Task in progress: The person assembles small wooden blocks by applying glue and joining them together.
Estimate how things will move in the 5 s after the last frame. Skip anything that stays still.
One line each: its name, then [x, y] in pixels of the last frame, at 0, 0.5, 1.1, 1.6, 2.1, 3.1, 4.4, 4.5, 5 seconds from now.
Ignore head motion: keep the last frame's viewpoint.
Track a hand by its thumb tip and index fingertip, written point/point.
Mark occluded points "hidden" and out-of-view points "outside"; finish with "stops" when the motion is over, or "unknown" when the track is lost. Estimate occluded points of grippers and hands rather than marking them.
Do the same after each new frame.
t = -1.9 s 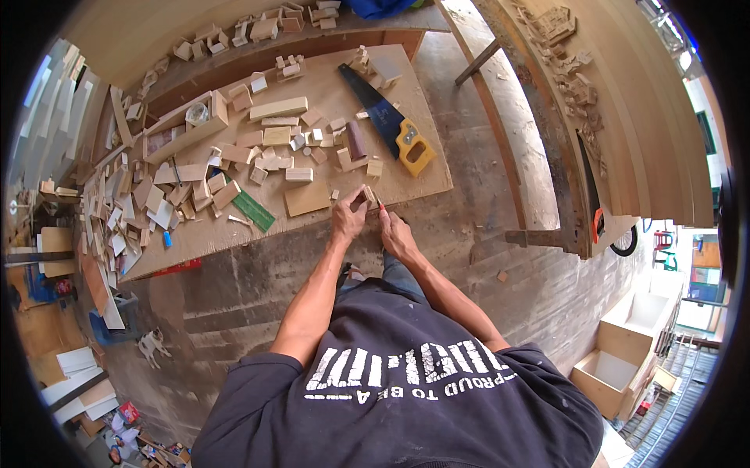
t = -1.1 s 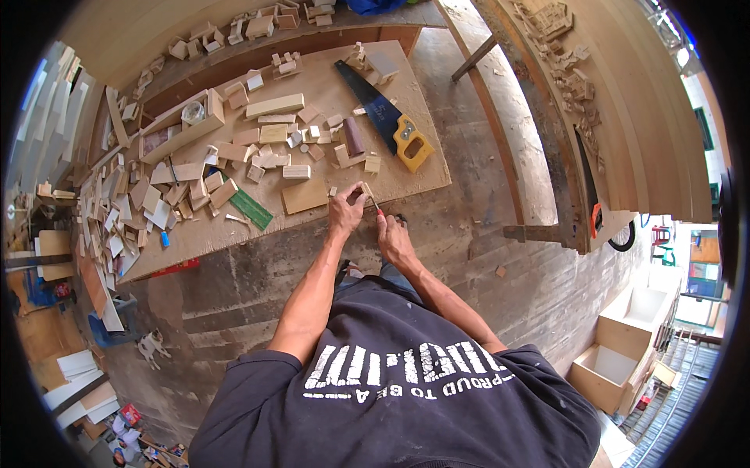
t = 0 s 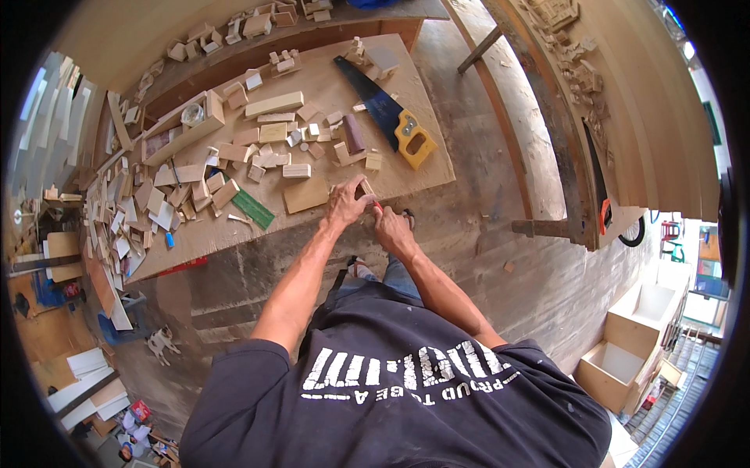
red utility knife: [376, 205] [371, 197] [374, 211] [372, 212] [373, 209] [365, 200] [378, 207] [378, 205] [386, 173]
left hand: [372, 196]/[364, 180] [359, 173]/[355, 177] [369, 184]/[365, 187] [368, 188]/[364, 190] [373, 195]/[367, 178] [359, 167]/[347, 178] [362, 177]/[362, 173] [363, 176]/[363, 171] [371, 195]/[367, 170]
right hand: [376, 211]/[384, 220] [369, 201]/[377, 211] [375, 215]/[382, 224] [371, 216]/[376, 224] [372, 213]/[381, 222] [364, 202]/[372, 212] [376, 209]/[384, 219] [377, 209]/[385, 219] [380, 180]/[382, 189]

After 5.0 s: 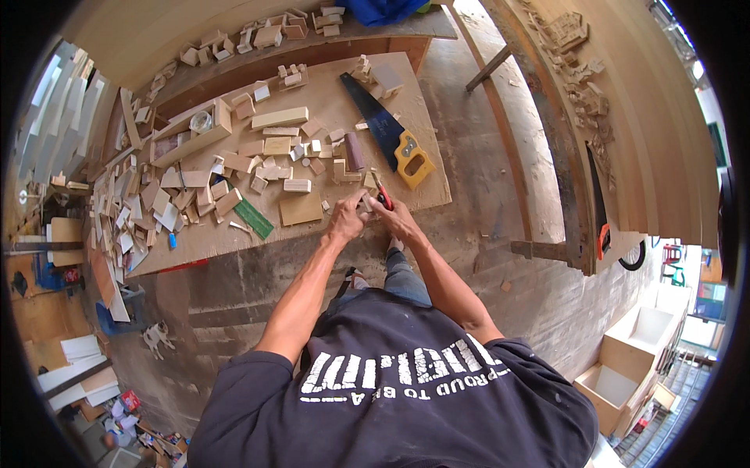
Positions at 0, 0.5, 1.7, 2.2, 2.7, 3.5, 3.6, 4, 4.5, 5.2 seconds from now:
red utility knife: [382, 193] [386, 187] [372, 212] [372, 212] [375, 220] [394, 197] [383, 192] [380, 174] [383, 153] [372, 157]
left hand: [366, 213]/[364, 189] [366, 213]/[366, 191] [370, 212]/[363, 194] [365, 193]/[364, 198] [365, 195]/[363, 198] [358, 201]/[353, 190] [355, 202]/[349, 189] [347, 191]/[346, 182] [372, 177]/[360, 167] [320, 219]/[319, 217]
right hand: [375, 199]/[377, 208] [385, 192]/[385, 208] [369, 216]/[380, 228] [371, 219]/[382, 229] [374, 225]/[382, 232] [380, 205]/[389, 198] [377, 200]/[384, 195] [365, 188]/[369, 182] [378, 164]/[382, 175] [374, 201]/[381, 185]

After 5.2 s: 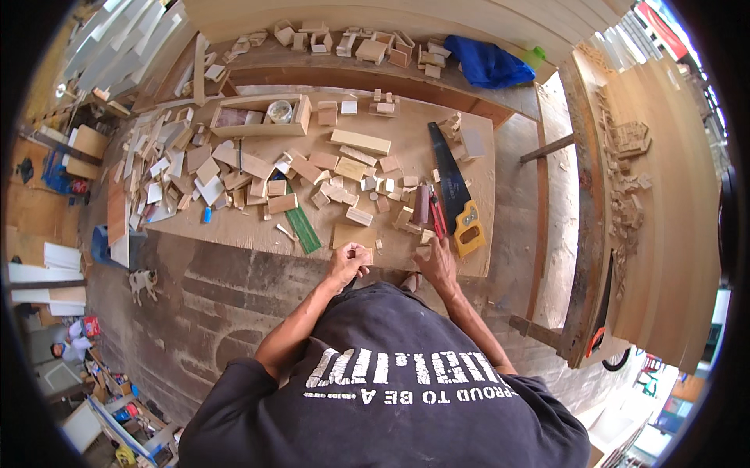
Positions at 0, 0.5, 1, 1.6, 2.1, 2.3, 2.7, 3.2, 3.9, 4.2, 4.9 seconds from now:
thin small wooden plate: [422, 252] [421, 254] [420, 255] [409, 243] [381, 237] [373, 241] [369, 246] hidden hidden hidden [381, 214]
rectangular wooden block: [359, 216] [359, 216] [359, 214] [370, 233] [356, 238] [351, 240] [350, 243] [342, 228] [327, 233] [352, 217] [362, 218]
small wooden cube block: hidden hidden hidden hidden hidden hidden hidden hidden [390, 181] [375, 203] [394, 212]
left hand: [370, 252]/[368, 249] [364, 257]/[367, 251] [358, 221]/[356, 213] [366, 241]/[376, 223] [367, 249]/[369, 227] [361, 250]/[364, 230] [356, 254]/[360, 234] [349, 237]/[345, 218] [339, 242]/[332, 224] [368, 225]/[360, 203] [381, 228]/[377, 211]
right hand: [422, 252]/[433, 239] [379, 255]/[385, 242] [423, 259]/[426, 250] [401, 249]/[410, 235] [380, 245]/[384, 228] [369, 254]/[377, 230] [376, 249]/[381, 239] [407, 254]/[410, 257] [384, 190]/[388, 179] [372, 204]/[374, 211] [397, 212]/[393, 226]

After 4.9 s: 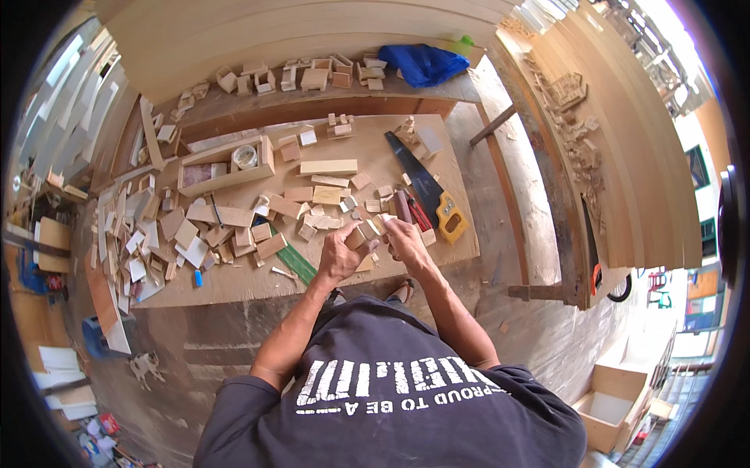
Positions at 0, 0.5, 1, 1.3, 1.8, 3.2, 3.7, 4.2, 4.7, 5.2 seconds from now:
thin small wooden plate: [371, 228] [360, 234] [366, 228] [370, 224] [372, 241] [378, 235] [374, 231] [372, 232] [369, 228] [359, 246]
rectangular wooden block: [357, 236] [350, 256] [362, 236] [360, 233] [358, 248] [359, 246] [357, 241] [356, 238] [354, 234] [348, 262]
small wooden cube block: [382, 222] [372, 230] [381, 229] [382, 221] [387, 238] [392, 236] [388, 236] [386, 236] [383, 230] [375, 242]
left hand: [376, 240]/[366, 227] [354, 236]/[366, 240] [372, 237]/[374, 234] [375, 238]/[372, 224] [376, 257]/[371, 234] [372, 259]/[369, 235] [373, 251]/[368, 232] [371, 247]/[367, 232] [370, 243]/[366, 227] [343, 242]/[364, 242]
right hand: [385, 222]/[385, 235] [382, 227]/[380, 220] [382, 232]/[380, 228] [383, 233]/[382, 222] [383, 254]/[385, 224] [389, 247]/[388, 230] [387, 239]/[385, 230] [384, 239]/[383, 230] [379, 236]/[379, 225] [372, 260]/[369, 234]

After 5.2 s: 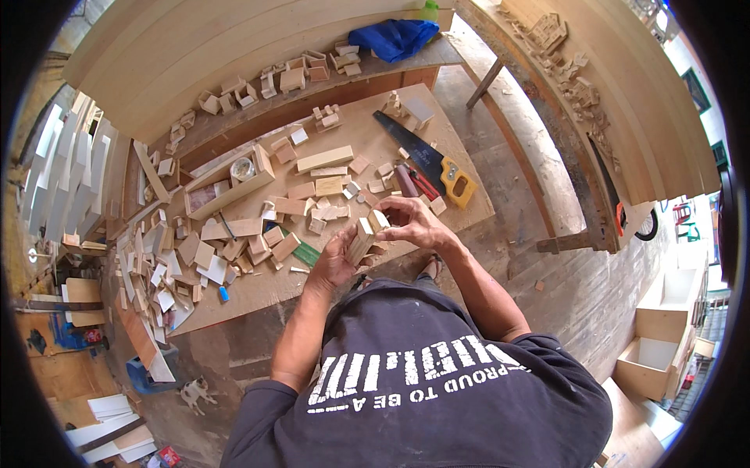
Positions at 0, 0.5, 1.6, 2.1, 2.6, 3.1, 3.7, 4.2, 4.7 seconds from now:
rectangular wooden block: [357, 246] [364, 232] [361, 218] stops
small wooden cube block: [379, 220] [384, 216] [385, 221] [359, 217] [381, 216] [381, 236] [377, 244] [381, 230] [388, 223]
left hand: [348, 227]/[371, 223] [376, 232]/[371, 214] [372, 225]/[382, 219] [341, 224]/[355, 218] [376, 226]/[376, 217] [363, 231]/[366, 228] [359, 239]/[367, 226] [371, 232]/[363, 219] [381, 232]/[371, 213]
right hand: [379, 238]/[372, 213] [385, 220]/[383, 214] [387, 233]/[381, 209] [367, 236]/[362, 206] [381, 237]/[381, 205] [383, 246]/[377, 216] [383, 251]/[369, 221] [381, 248]/[378, 217] [388, 238]/[384, 215]

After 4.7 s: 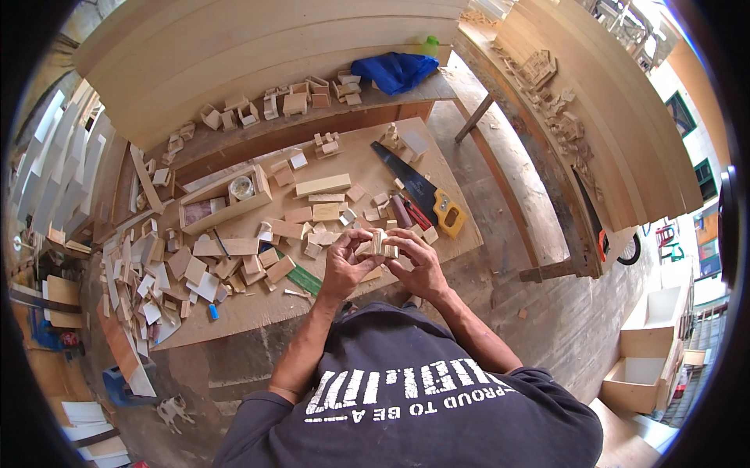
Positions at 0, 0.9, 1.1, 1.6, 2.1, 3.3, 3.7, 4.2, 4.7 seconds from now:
thin small wooden plate: [376, 242] [370, 259] [376, 257] [392, 293] [378, 268] [420, 240] [424, 240] [409, 248] [396, 245]
small wooden cube block: [389, 249] [383, 263] [389, 263] [406, 290] [407, 258] [429, 237] [434, 236] [423, 243] [411, 239]
left hand: [381, 257]/[373, 238] [368, 263]/[363, 253] [375, 267]/[370, 256] [395, 289]/[398, 284] [389, 274]/[383, 270] [426, 253]/[420, 230] [435, 251]/[426, 224] [403, 250]/[408, 231] [390, 248]/[395, 231]
right hand: [387, 263]/[386, 241] [382, 277]/[377, 252] [386, 277]/[383, 255] [408, 300]/[404, 273] [401, 267]/[407, 261] [433, 229]/[422, 234] [443, 228]/[420, 229] [429, 238]/[410, 232] [418, 240]/[414, 224]

